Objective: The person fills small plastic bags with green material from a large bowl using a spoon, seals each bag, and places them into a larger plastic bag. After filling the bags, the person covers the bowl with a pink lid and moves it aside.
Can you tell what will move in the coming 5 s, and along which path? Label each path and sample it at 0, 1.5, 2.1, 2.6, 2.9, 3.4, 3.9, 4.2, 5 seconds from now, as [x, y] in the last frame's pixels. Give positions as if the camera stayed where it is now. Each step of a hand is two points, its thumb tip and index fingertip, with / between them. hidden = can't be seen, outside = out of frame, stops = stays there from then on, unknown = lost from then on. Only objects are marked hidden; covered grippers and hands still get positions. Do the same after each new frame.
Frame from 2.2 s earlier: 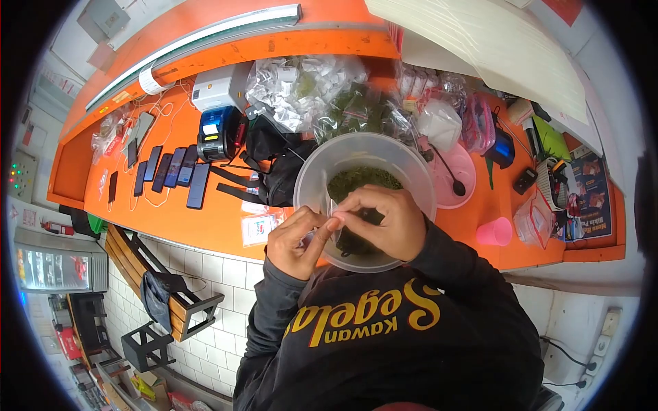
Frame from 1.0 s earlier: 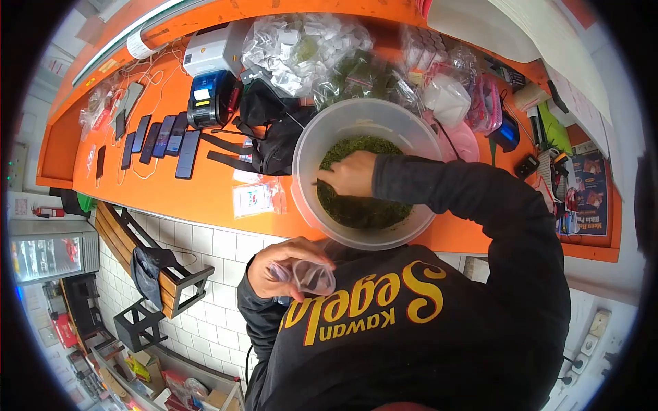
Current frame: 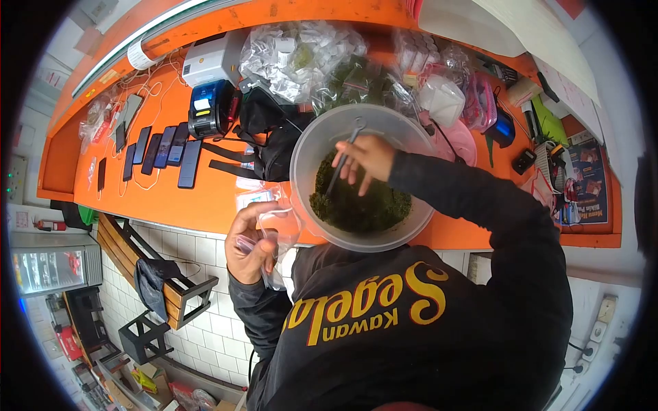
black long-handled spoon: [341, 164] hidden [345, 186] stops
small clear zip bag: [279, 228] [352, 164] [352, 178] [372, 204] [390, 73] hidden hidden hidden hidden
small clear zip bag: hidden hidden hidden hidden [322, 200] [343, 183] [375, 196] [342, 179] [334, 167]
left hand: [270, 245]/[271, 209] [354, 188]/[334, 156] [328, 175]/[321, 174] [354, 201]/[351, 194] [278, 152]/[308, 166] [326, 174]/[325, 172] [361, 202]/[352, 187] [361, 206]/[348, 199] [327, 184]/[321, 189]
right hand: [338, 143]/[338, 167] [390, 155]/[383, 145] [383, 171]/[380, 160] [380, 198]/[382, 188] [398, 89]/[418, 64] [361, 156]/[356, 147] [372, 181]/[364, 166] [366, 167]/[371, 155] [366, 168]/[365, 158]

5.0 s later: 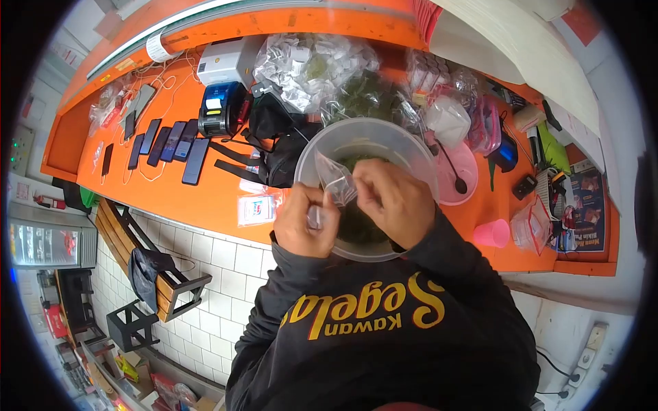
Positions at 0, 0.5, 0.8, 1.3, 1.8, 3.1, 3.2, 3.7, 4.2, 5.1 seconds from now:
black long-handled spoon: [345, 199] [345, 199] [329, 208] [325, 183] [327, 182] [409, 185] [396, 189] [331, 209] hidden hidden
small clear zip bag: [336, 181] [320, 249] [322, 285] [295, 272] [262, 249] [343, 189] [346, 191] [351, 197] [363, 201] hidden
left hand: [328, 196]/[322, 200] [324, 272]/[326, 234] [310, 314]/[325, 275] [290, 299]/[288, 253] [266, 275]/[247, 227] [342, 210]/[325, 181] [346, 213]/[330, 184] [325, 197]/[324, 189] [340, 200]/[338, 199] [328, 192]/[327, 193]
right hand: [367, 184]/[366, 174] [355, 259]/[342, 243] [341, 211]/[331, 196] [321, 190]/[318, 180] [315, 187]/[323, 191] [411, 205]/[418, 182] [399, 199]/[393, 179] [382, 186]/[374, 176] [380, 202]/[381, 195] [364, 183]/[363, 178]

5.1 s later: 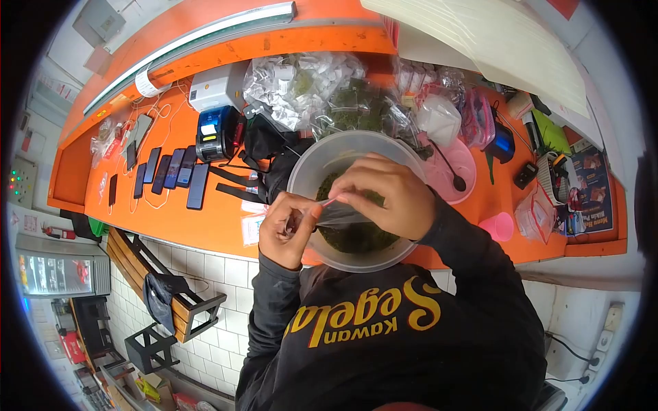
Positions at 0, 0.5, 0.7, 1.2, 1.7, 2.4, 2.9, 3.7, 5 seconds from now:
black long-handled spoon: hidden hidden hidden hidden [326, 220] [332, 195] [414, 156] hidden hidden
small clear zip bag: [341, 214] [306, 200] [332, 202] [329, 215] [310, 291] [272, 272] [339, 198] [347, 200] [353, 233]
left hand: [316, 209]/[315, 210] [333, 221]/[324, 225] [334, 215]/[323, 227] [306, 221]/[314, 206] [302, 317]/[313, 279] [258, 288]/[261, 249] [340, 215]/[326, 188] [351, 222]/[333, 194] [337, 226]/[334, 220]
right hand: [347, 199]/[345, 194] [334, 216]/[336, 204] [343, 212]/[343, 204] [354, 244]/[343, 238] [337, 219]/[327, 211] [326, 181]/[332, 192] [444, 139]/[431, 142] [371, 193]/[360, 178] [357, 223]/[359, 216]

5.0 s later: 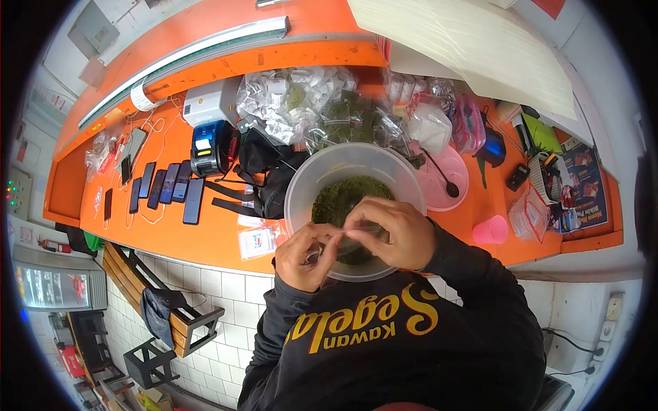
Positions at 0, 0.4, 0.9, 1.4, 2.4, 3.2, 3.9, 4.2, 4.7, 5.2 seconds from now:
black long-handled spoon: hidden [342, 225] [342, 225] [342, 225] [342, 225] [324, 219] [403, 196] [395, 219] [345, 252] [345, 252]
small clear zip bag: [352, 245] [355, 126] hidden hidden hidden hidden hidden hidden hidden hidden
small clear zip bag: hidden [305, 237] [340, 227] [324, 232] [297, 278] [273, 274] [338, 214] [339, 210] [344, 214] [340, 221]
left hand: [335, 238]/[332, 232] [280, 205]/[283, 184] [320, 226]/[317, 228] [327, 231]/[322, 238] [296, 300]/[291, 262] [276, 293]/[259, 257] [341, 222]/[325, 200] [341, 227]/[325, 203] [346, 235]/[330, 205] [321, 220]/[317, 216]
right hand: [355, 234]/[357, 228] [365, 142]/[374, 122] [342, 212]/[340, 204] [331, 228]/[336, 218] [325, 214]/[312, 201] [318, 217]/[325, 225] [423, 190]/[416, 180] [402, 248]/[402, 232] [372, 201]/[357, 188] [362, 214]/[363, 207]

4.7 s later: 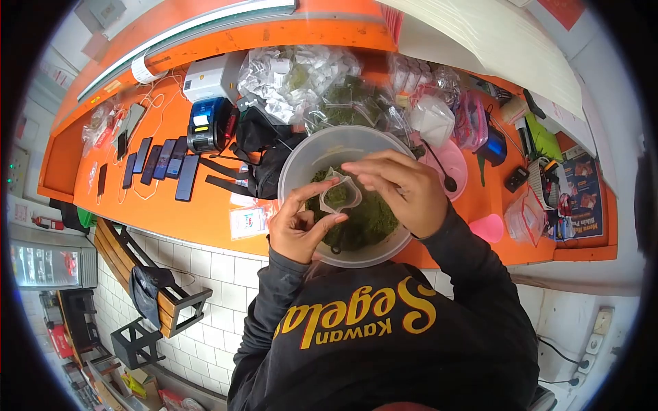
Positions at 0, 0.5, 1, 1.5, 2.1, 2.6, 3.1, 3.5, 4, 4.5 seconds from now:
black long-handled spoon: [340, 234] [340, 234] [340, 234] [340, 234] [340, 234] [340, 234] [340, 234] [340, 234] [340, 234] [312, 204]
small clear zip bag: [339, 194] [335, 201] [355, 212] [329, 227] hidden hidden hidden hidden hidden hidden
small clear zip bag: hidden hidden hidden [285, 185] [296, 194] [291, 178] [307, 207] [313, 206] [283, 264] [297, 302]
left hand: [340, 217]/[325, 184] [315, 198]/[312, 194] [329, 210]/[322, 201] [299, 194]/[290, 161] [314, 210]/[309, 212] [307, 212]/[302, 216] [306, 219]/[302, 222] [291, 218]/[298, 207] [288, 282]/[285, 247] [266, 309]/[317, 299]
right hand: [370, 182]/[355, 167] [359, 195]/[360, 188] [353, 206]/[352, 198] [316, 212]/[320, 200] [318, 211]/[321, 199] [314, 213]/[313, 201] [326, 207]/[326, 201] [330, 241]/[319, 231] [322, 208]/[301, 186] [311, 209]/[308, 203]

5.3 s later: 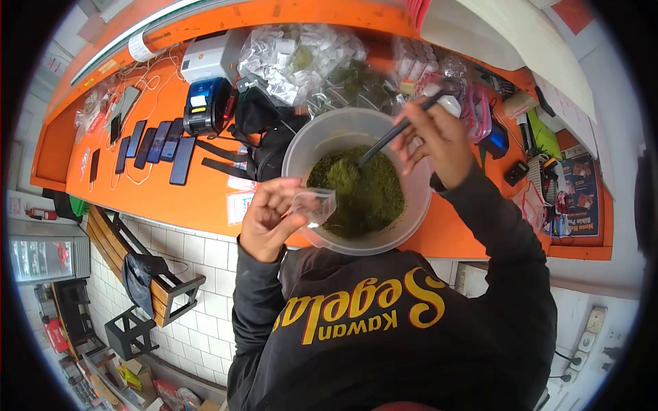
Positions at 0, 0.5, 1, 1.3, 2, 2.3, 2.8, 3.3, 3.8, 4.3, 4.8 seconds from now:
large translucent plastic bowl of green material: [357, 181] [357, 181] [357, 181] [357, 181] [357, 181] [357, 181] [357, 181] [356, 184] [281, 298] [222, 286] [230, 307]
black long-handled spoon: [393, 134] [399, 202] [336, 213] stops
small clear zip bag: [314, 206] [335, 183] [342, 177] [338, 186] [342, 201] [355, 219] [366, 111] [372, 134] [375, 149] stops
left hand: [302, 222]/[294, 182] [341, 186]/[321, 155] [345, 199]/[326, 169] [334, 195]/[326, 167] [327, 195]/[324, 194] [350, 219]/[349, 213] [287, 200]/[268, 183] [259, 254]/[248, 234] [221, 276]/[221, 247] [177, 311]/[162, 290] [197, 335]/[177, 320]
right hand: [411, 107]/[400, 122] [403, 232]/[412, 213] [384, 177]/[379, 169] [377, 170]/[372, 160] [381, 201]/[384, 191] [379, 222]/[382, 215] [397, 118]/[399, 97] [411, 173]/[423, 157] [343, 322]/[352, 309] [430, 180]/[432, 174] [426, 178]/[426, 168]

